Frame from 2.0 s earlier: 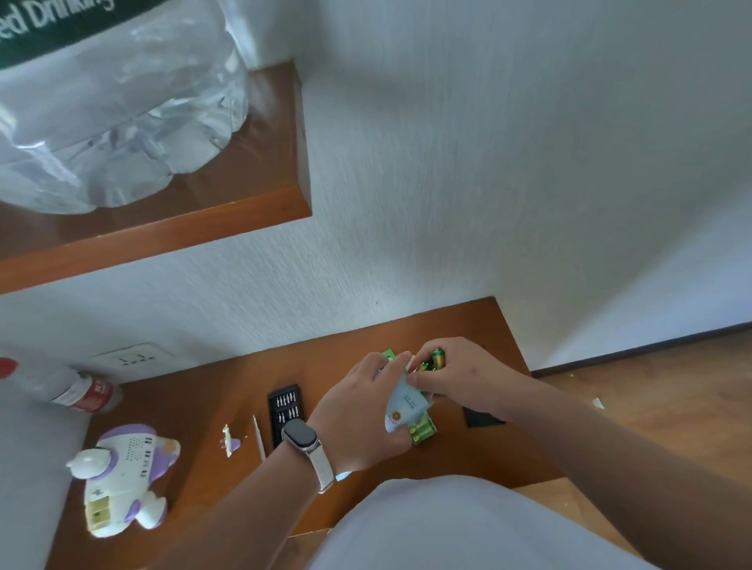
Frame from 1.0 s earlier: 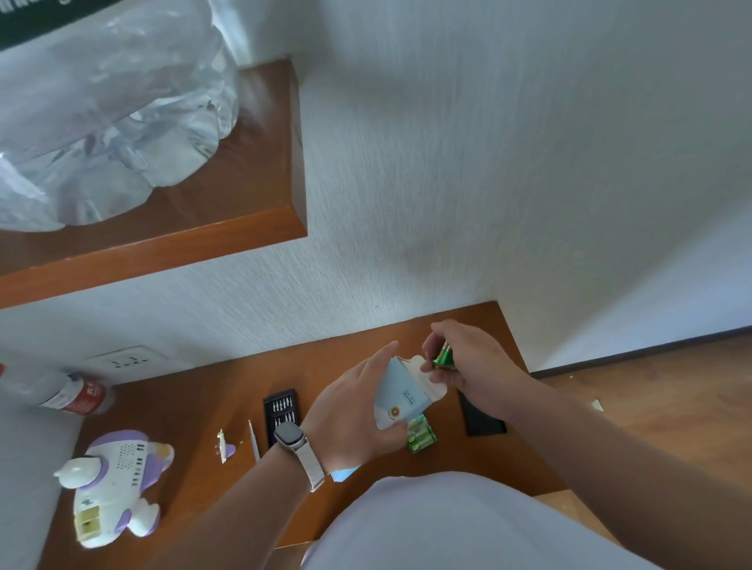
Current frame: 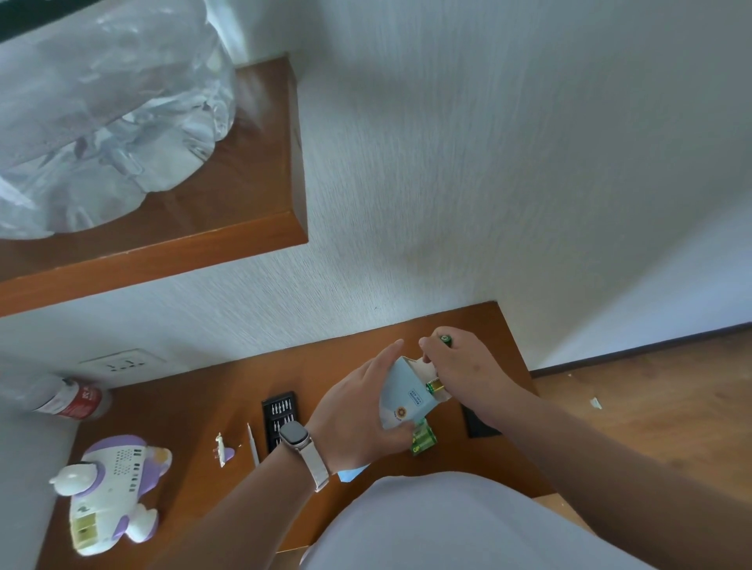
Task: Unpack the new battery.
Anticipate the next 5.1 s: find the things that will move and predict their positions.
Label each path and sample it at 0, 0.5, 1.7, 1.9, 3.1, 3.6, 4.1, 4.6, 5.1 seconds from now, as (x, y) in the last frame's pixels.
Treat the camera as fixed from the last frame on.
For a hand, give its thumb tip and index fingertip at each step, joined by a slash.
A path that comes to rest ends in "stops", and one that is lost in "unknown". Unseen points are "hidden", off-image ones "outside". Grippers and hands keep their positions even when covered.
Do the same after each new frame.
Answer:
light blue cardboard box: (402, 398) (401, 397) (391, 391) (388, 388) (396, 385) (405, 396) (410, 395) (393, 391) (364, 417)
green and gold batteries: (438, 378) (432, 366) (430, 350) (420, 354) hidden hidden hidden hidden hidden
left hand: (421, 424)/(410, 341) (416, 423)/(407, 337) (409, 417)/(391, 332) (409, 416)/(390, 330) (410, 411)/(396, 339) (426, 421)/(403, 347) (431, 422)/(406, 356) (418, 405)/(386, 345) (346, 413)/(356, 397)
right hand: (425, 339)/(431, 360) (423, 341)/(426, 358) (419, 340)/(407, 354) (414, 341)/(408, 343) (429, 350)/(411, 353) (422, 371)/(411, 360) (426, 370)/(415, 349) (404, 382)/(395, 348) (385, 370)/(385, 360)

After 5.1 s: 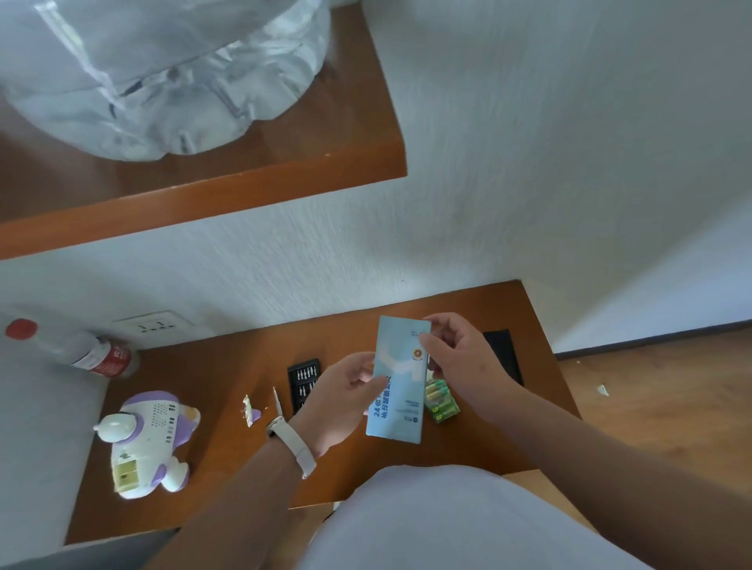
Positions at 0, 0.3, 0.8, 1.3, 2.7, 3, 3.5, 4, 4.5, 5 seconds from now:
light blue cardboard box: (399, 378) (371, 376) (364, 396) (369, 399) stops
green battery blister pack: (439, 396) (439, 396) (439, 396) (439, 396) (425, 366) (427, 361) (434, 360) (433, 361) (433, 362) (425, 357)
left hand: (381, 374)/(392, 359) (355, 377)/(357, 370) (355, 402)/(346, 378) (367, 418)/(361, 397) (451, 396)/(420, 378) (457, 395)/(420, 368) (447, 398)/(420, 360) (445, 396)/(418, 365) (444, 397)/(419, 365) (442, 390)/(415, 367)
right hand: (422, 334)/(421, 325) (384, 380)/(388, 364) (376, 416)/(381, 389) (384, 424)/(385, 406) (451, 373)/(442, 361) (447, 372)/(441, 371) (443, 374)/(419, 352) (440, 379)/(439, 368) (442, 376)/(445, 373) (454, 383)/(460, 388)

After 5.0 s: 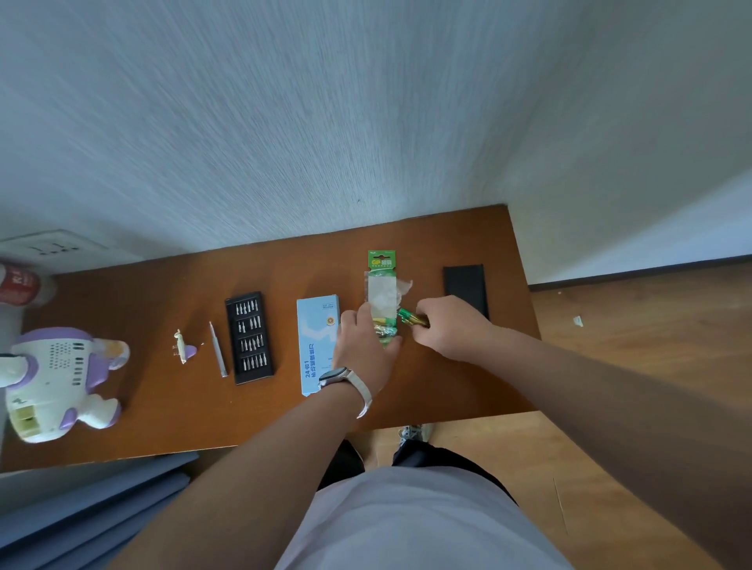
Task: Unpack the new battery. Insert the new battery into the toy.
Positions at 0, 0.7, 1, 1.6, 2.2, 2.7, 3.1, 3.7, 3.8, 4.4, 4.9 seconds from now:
pair of green and gold batteries: (411, 317) (364, 315) (295, 324) (56, 377) (3, 444) outside (8, 417) (9, 414) (12, 416) (24, 414) (22, 413)
left hand: (398, 331)/(371, 304) (356, 324)/(366, 316) (287, 330)/(296, 327) (47, 384)/(36, 377) outside outside outside (4, 425)/outside (10, 426)/(3, 409) (21, 425)/(11, 409) (15, 423)/(7, 411)
right hand: (410, 326)/(418, 330) (353, 330)/(359, 337) (288, 340)/(295, 349) (64, 397)/(54, 412) (27, 451)/(4, 476) outside outside/(7, 410) outside/(1, 416) (2, 432)/(3, 415) (17, 430)/(14, 411) (20, 426)/(27, 409)

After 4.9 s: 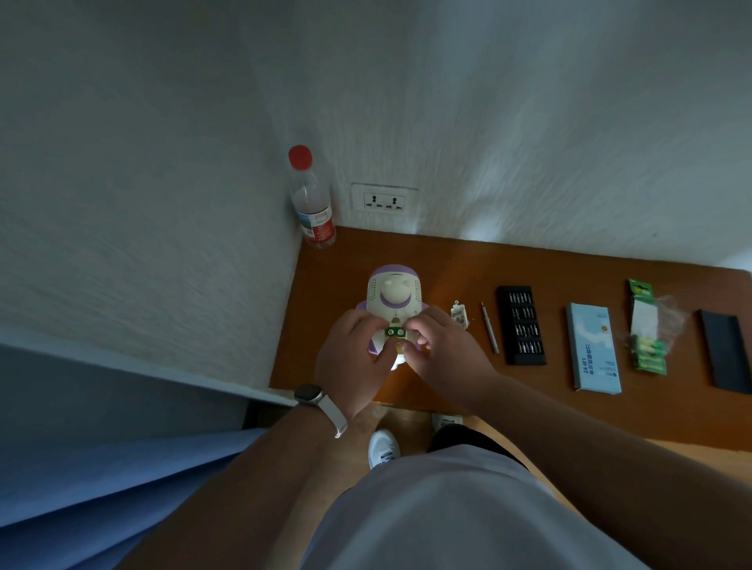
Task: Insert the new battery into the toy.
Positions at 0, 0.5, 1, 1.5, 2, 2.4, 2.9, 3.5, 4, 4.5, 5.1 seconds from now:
green battery blister pack: (646, 326) (646, 326) (646, 326) (646, 326) (643, 324) (641, 325) (631, 325) stops
left hand: (393, 340)/(384, 327) (471, 333)/(468, 314) (609, 379)/(605, 352) (674, 394)/(664, 363) (655, 389)/(653, 354) (649, 389)/(655, 354) (641, 387)/(646, 371) (647, 384)/(649, 365) (646, 387)/(648, 365) (647, 389)/(647, 361) (644, 388)/(643, 360)
right hand: (403, 343)/(403, 330) (490, 343)/(484, 328) (665, 380)/(648, 368) (735, 385)/(716, 374) (676, 351)/(661, 333) (672, 352)/(652, 339) (661, 344)/(646, 336) (651, 344)/(644, 336) (655, 342)/(648, 335) (656, 345)/(655, 333) (656, 344)/(672, 347)

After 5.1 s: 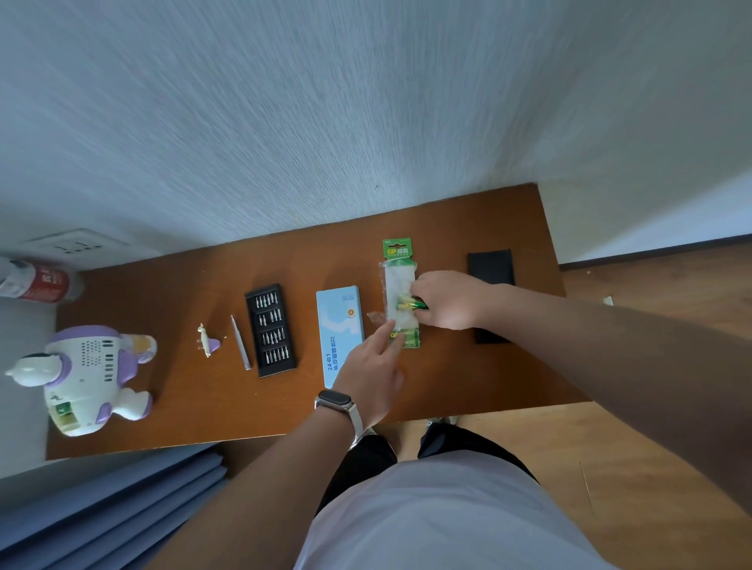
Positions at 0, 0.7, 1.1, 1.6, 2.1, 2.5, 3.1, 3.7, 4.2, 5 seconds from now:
pair of green and gold batteries: (412, 303) (426, 297) (370, 297) (165, 360) (66, 418) (55, 442) (28, 443) (37, 436) (36, 428) (66, 422)
left hand: (392, 369)/(398, 334) (409, 305)/(413, 294) (361, 304)/(360, 291) (154, 367)/(135, 357) (56, 426)/(26, 420) (49, 446)/(36, 440) (7, 448)/outside (38, 451)/(13, 451) (30, 438)/(28, 431) (58, 431)/(58, 413)
right hand: (412, 311)/(427, 311) (418, 311)/(422, 314) (365, 318)/(369, 326) (171, 374)/(175, 382) (88, 431)/(81, 442) (58, 462)/(58, 445) (39, 448)/(47, 454) (37, 441)/(36, 446) (34, 440)/(38, 442) (62, 431)/(59, 417)

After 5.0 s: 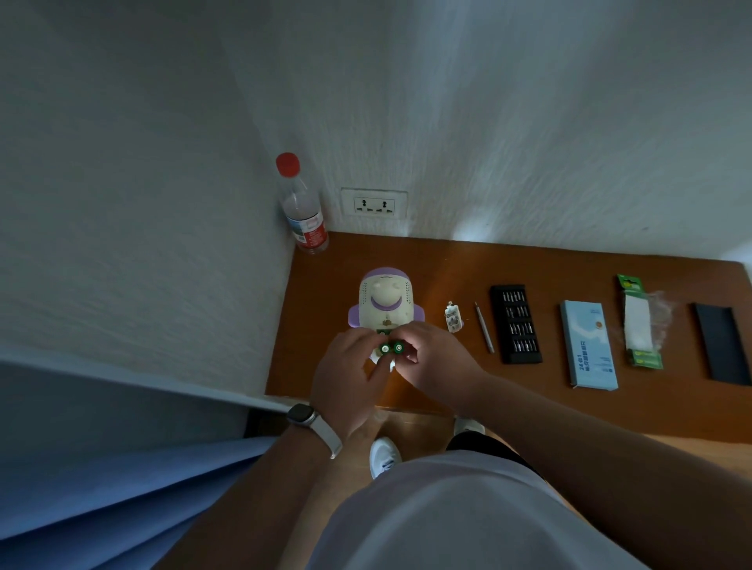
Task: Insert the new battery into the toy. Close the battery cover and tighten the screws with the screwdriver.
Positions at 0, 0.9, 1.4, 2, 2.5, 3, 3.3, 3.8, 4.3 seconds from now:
pair of green and gold batteries: (387, 334) (387, 334) (396, 335) (399, 327) (401, 328) (402, 326) (404, 320) (408, 311) (416, 310)
pair of green and gold batteries: (391, 348) (388, 346) (396, 346) (399, 339) (402, 340) (404, 338) (406, 333) (409, 323) (416, 324)
white and purple toy plane: (387, 308) (387, 308) (391, 316) (391, 307) (392, 306) (391, 304) (393, 298) (393, 289) (402, 288)
small white and purple battery cover: (454, 317) (454, 317) (454, 317) (454, 317) (452, 318) (447, 317) (453, 305) (441, 297) (455, 304)
left hand: (387, 354)/(384, 338) (379, 320)/(345, 292) (394, 325)/(373, 302) (396, 315)/(375, 294) (397, 315)/(370, 296) (398, 314)/(369, 293) (398, 308)/(371, 285) (402, 297)/(370, 270) (411, 295)/(380, 267)
right hand: (392, 354)/(385, 342) (401, 339)/(405, 321) (407, 332)/(415, 306) (449, 327)/(447, 317) (455, 310)/(464, 304) (446, 310)/(452, 316) (458, 290)/(461, 299) (438, 296)/(445, 286) (447, 315)/(449, 298)

